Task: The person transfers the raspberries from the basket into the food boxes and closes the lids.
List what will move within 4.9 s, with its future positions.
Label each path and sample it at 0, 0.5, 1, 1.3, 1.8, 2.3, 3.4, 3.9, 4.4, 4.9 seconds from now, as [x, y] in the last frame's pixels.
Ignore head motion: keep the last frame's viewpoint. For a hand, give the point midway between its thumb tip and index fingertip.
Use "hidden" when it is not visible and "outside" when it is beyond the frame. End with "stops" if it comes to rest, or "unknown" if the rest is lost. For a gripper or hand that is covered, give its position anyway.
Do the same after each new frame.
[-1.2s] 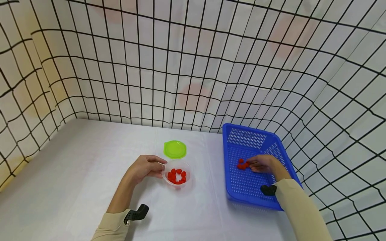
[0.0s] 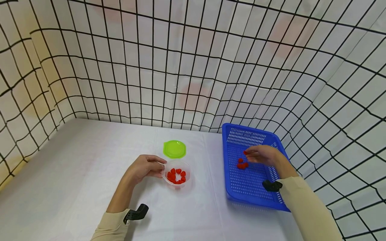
red raspberry: [245, 153] [228, 145] [204, 149] [192, 156] [183, 163] [180, 166] [178, 172] stops
right hand: [248, 150] [230, 143] [206, 147] [194, 154] [186, 161] [183, 164] [183, 165] [183, 165] [191, 153] [216, 142]

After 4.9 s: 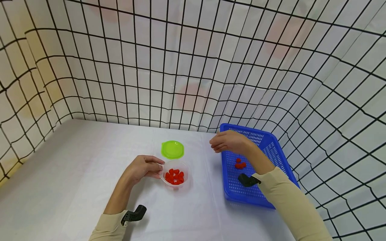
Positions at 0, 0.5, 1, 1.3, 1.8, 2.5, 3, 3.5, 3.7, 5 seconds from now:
red raspberry: [244, 165] [244, 165] [244, 165] [244, 165] [244, 165] [244, 165] [244, 164] [241, 152] [236, 149] [188, 156]
right hand: [214, 142] [237, 146] [249, 155] [251, 158] [249, 162] [246, 163] [247, 161] [242, 149] [237, 147] [190, 155]

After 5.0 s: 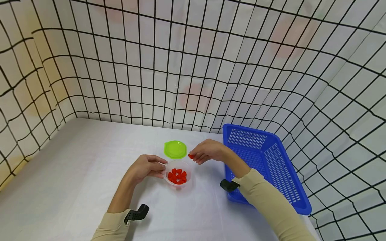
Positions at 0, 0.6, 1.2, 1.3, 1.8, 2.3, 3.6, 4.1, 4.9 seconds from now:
red raspberry: [191, 156] [181, 165] [180, 169] [180, 170] [180, 171] hidden hidden hidden hidden
right hand: [193, 155] [184, 164] [183, 168] [183, 167] [184, 168] [183, 168] [202, 147] [227, 143] [249, 155]

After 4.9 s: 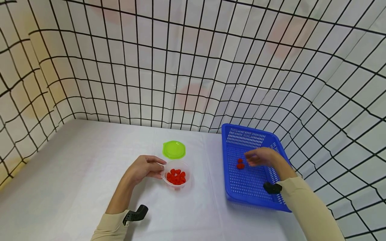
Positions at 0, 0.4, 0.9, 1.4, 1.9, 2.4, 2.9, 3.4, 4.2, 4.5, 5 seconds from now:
red raspberry: [242, 167] [242, 167] [242, 166] [242, 166] [243, 166] [246, 164] [241, 155] [226, 147] [200, 150] [190, 155] [183, 163]
right hand: [248, 154] [248, 161] [246, 164] [245, 165] [246, 164] [248, 162] [242, 152] [227, 145] [201, 148] [191, 152] [184, 161]

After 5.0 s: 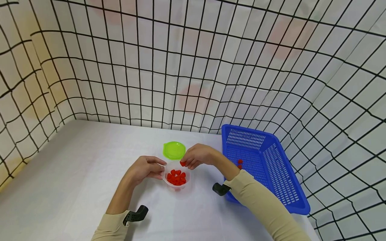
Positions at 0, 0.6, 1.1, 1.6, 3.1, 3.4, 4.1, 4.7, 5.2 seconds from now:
right hand: [184, 161] [181, 164] [181, 164] [181, 165] [195, 149] [210, 142] [237, 146] [246, 159] [245, 165]

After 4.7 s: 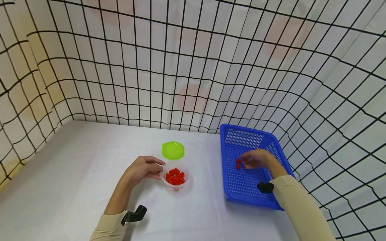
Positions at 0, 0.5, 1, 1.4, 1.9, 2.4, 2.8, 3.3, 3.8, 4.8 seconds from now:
red raspberry: [238, 167] [238, 167] [239, 167] [239, 167] [241, 165] [234, 156] [227, 148] [211, 146] [193, 153] [179, 164]
right hand: [244, 158] [244, 164] [242, 165] [242, 165] [243, 163] [236, 153] [229, 147] [213, 145] [195, 152] [181, 163]

